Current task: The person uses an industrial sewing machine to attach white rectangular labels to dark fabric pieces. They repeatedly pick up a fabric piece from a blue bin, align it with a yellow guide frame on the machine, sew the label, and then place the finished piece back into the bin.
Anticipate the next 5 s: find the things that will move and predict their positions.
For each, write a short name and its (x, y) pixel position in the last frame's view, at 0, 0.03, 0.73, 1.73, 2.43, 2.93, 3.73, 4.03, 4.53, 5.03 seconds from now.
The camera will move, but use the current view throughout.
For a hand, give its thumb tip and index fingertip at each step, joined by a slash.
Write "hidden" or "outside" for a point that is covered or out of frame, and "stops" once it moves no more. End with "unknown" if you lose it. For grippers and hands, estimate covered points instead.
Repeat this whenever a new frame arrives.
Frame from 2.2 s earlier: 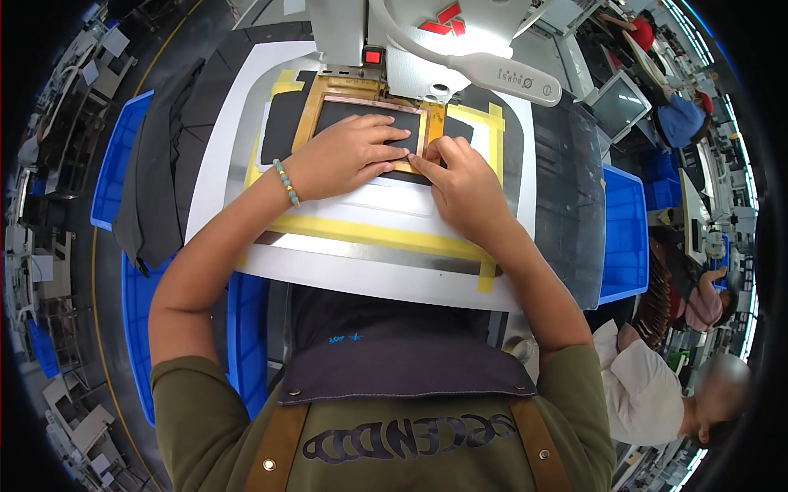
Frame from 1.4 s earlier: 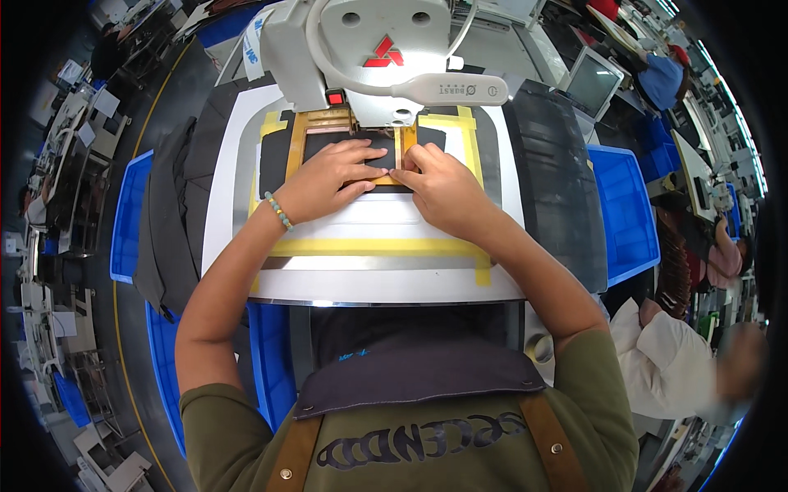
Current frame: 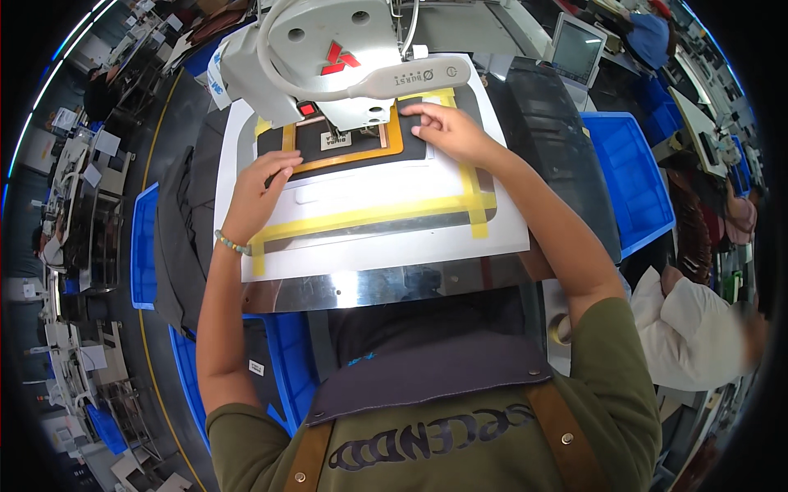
dark fabric panel with white label: (337, 144) (336, 145) (385, 130) (437, 195) (439, 196) (454, 217) (458, 219) (457, 218) (459, 221) (460, 230)
left hand: (287, 170)/(299, 161) (288, 177)/(301, 170) (338, 336)/(346, 336) (406, 181)/(430, 174) (392, 181)/(417, 169) (359, 230)/(369, 205) (389, 284)/(398, 250) (391, 282)/(396, 255) (382, 305)/(392, 296) (472, 279)/(489, 275)
right hand: (413, 131)/(404, 118) (414, 136)/(404, 125) (463, 140)/(465, 143) (533, 172)/(519, 159) (493, 176)/(489, 161) (529, 183)/(530, 166) (510, 277)/(509, 254) (516, 274)/(517, 252) (518, 282)/(525, 255) (521, 287)/(517, 282)

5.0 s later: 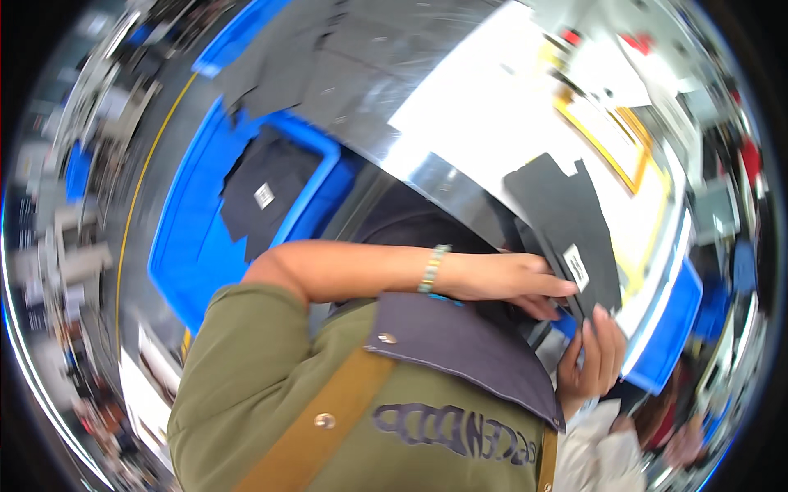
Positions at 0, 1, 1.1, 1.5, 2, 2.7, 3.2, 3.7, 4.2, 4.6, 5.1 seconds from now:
dark fabric panel with white label: (569, 240) (261, 211) (256, 204) (264, 197) (302, 162) stops
left hand: (565, 289)/(562, 295) (283, 192)/(270, 169) (290, 191)/(279, 172) (250, 160)/(250, 156) (393, 104)/(411, 95) (554, 141)/(565, 136) (524, 138)/(533, 108) (530, 146)/(529, 106) (530, 142)/(531, 104) (529, 142)/(531, 106) (342, 18)/(337, 13)
right hand: (580, 327)/(582, 321) (574, 273)/(582, 253) (576, 269)/(583, 252) (591, 197)/(596, 183) (576, 164)/(576, 164) (577, 155)/(576, 143) (617, 131)/(614, 129) (557, 123)/(560, 115) (608, 163)/(610, 153) (614, 163)/(613, 163) (645, 185)/(641, 182)

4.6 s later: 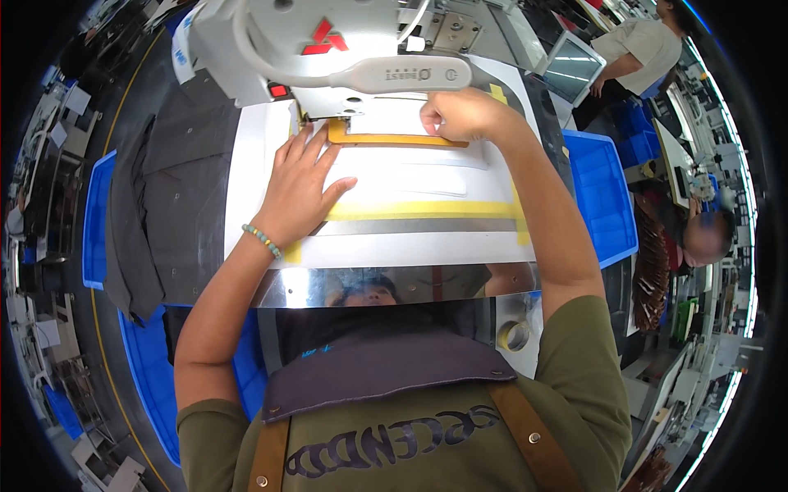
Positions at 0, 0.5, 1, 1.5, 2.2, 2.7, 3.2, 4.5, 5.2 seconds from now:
dark notched fabric panel: hidden hidden hidden (163, 189) (206, 181) (274, 155) (396, 126) (405, 134) (405, 134)
blue plastic bin: (600, 197) (600, 197) (600, 197) (600, 197) (600, 197) (600, 197) (600, 197) (600, 197) (586, 232)
left hand: (351, 180)/(336, 144) (154, 175)/(149, 173) (112, 215)/(112, 213) (152, 176)/(147, 149) (199, 238)/(197, 225) (218, 227)/(226, 207) (304, 164)/(307, 160) (301, 189)/(306, 160) (265, 167)/(271, 150)
right hand: (446, 129)/(445, 131) (485, 129)/(480, 129) (474, 135)/(468, 130) (397, 187)/(383, 178) (303, 175)/(297, 163) (394, 167)/(388, 164) (488, 171)/(485, 164) (484, 195)/(487, 167) (602, 241)/(604, 235)

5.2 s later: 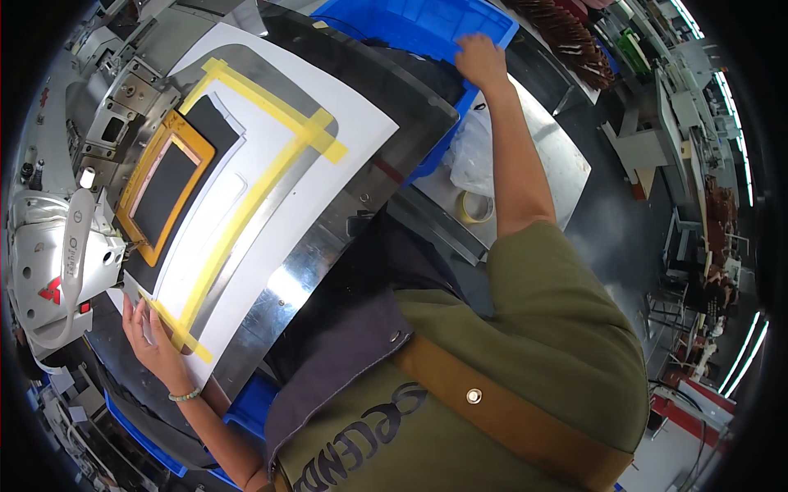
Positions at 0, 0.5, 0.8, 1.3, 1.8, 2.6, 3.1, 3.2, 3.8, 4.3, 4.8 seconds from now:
small dark patch with white label: hidden hidden hidden (432, 87) (314, 25) (174, 186) (175, 185) (173, 185) (174, 188) (174, 181) (173, 178)
blue plastic bin: (425, 55) (436, 73) (445, 69) (421, 57) stops
left hand: (150, 314)/(142, 300) (150, 317)/(143, 303) (146, 322)/(140, 310) (163, 327)/(158, 312) (155, 313)/(146, 292) (153, 250)/(149, 225) (139, 252)/(135, 240) (141, 252)/(138, 241) (140, 245)/(135, 234) (142, 247)/(138, 234) (146, 248)/(138, 234)
right hand: (457, 45)/(455, 38) (477, 98)/(483, 104) (491, 87)/(492, 85) (437, 89)/(438, 81) (317, 4)/(306, 0) (160, 158)/(157, 161) (173, 207)/(160, 224) (173, 208)/(160, 226) (174, 214)/(163, 236) (174, 213)/(165, 234) (172, 213)/(164, 230)

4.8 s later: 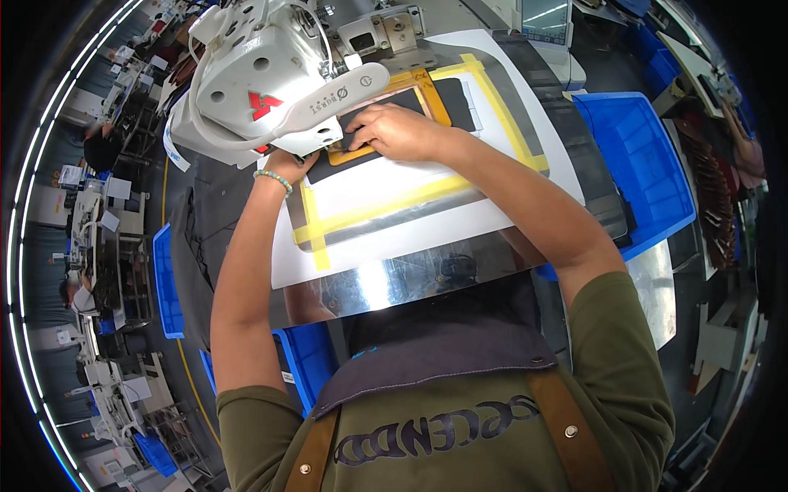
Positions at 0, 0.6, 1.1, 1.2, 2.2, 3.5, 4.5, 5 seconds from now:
dark notched fabric panel: (388, 127) (388, 127) (388, 127) (388, 127) (383, 159) (348, 176) (335, 179) (335, 179)
small dark patch with white label: (383, 118) (382, 134) (387, 155) (389, 154) (391, 156) (347, 169) (336, 174) (341, 166)
left hand: (314, 151)/(314, 136) (306, 147)/(308, 133) (304, 157)/(306, 143) (300, 162)/(303, 148) (393, 185)/(398, 160) (377, 184)/(377, 160) (337, 188)/(341, 178) (317, 171)/(320, 158)
right hand: (372, 142)/(353, 149) (366, 134)/(350, 134) (381, 150)/(364, 149) (391, 146)/(373, 145) (435, 148)/(426, 134) (392, 164)/(384, 151) (383, 143)/(377, 135) (364, 146)/(368, 136)

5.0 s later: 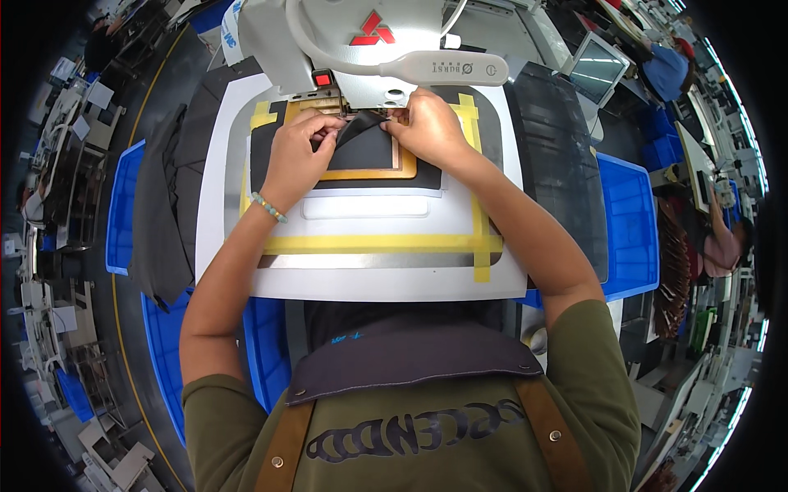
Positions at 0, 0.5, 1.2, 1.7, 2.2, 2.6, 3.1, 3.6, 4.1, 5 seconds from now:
dark notched fabric panel: (347, 150) (347, 150) (347, 150) (342, 150) (342, 149) (342, 151) (342, 143) (344, 121) (345, 113) (369, 121)
small dark patch with white label: (357, 139) (356, 141) (347, 146) (344, 147) (345, 145) (344, 146) (344, 137) (351, 117) (350, 115) (369, 116)
left hand: (332, 135)/(340, 123) (349, 146)/(366, 127) (366, 161)/(379, 140) (358, 178)/(370, 164) (363, 177)/(376, 160) (364, 180)/(379, 160) (358, 170)/(376, 157) (356, 140)/(373, 128) (312, 122)/(324, 113) (288, 142)/(278, 138)
right hand: (388, 128)/(394, 118) (389, 119)/(388, 113) (406, 141)/(393, 124) (412, 181)/(406, 174) (409, 176)/(395, 168) (409, 183)/(396, 175) (408, 177)/(393, 166) (421, 161)/(412, 147) (441, 113)/(436, 98) (456, 137)/(446, 131)

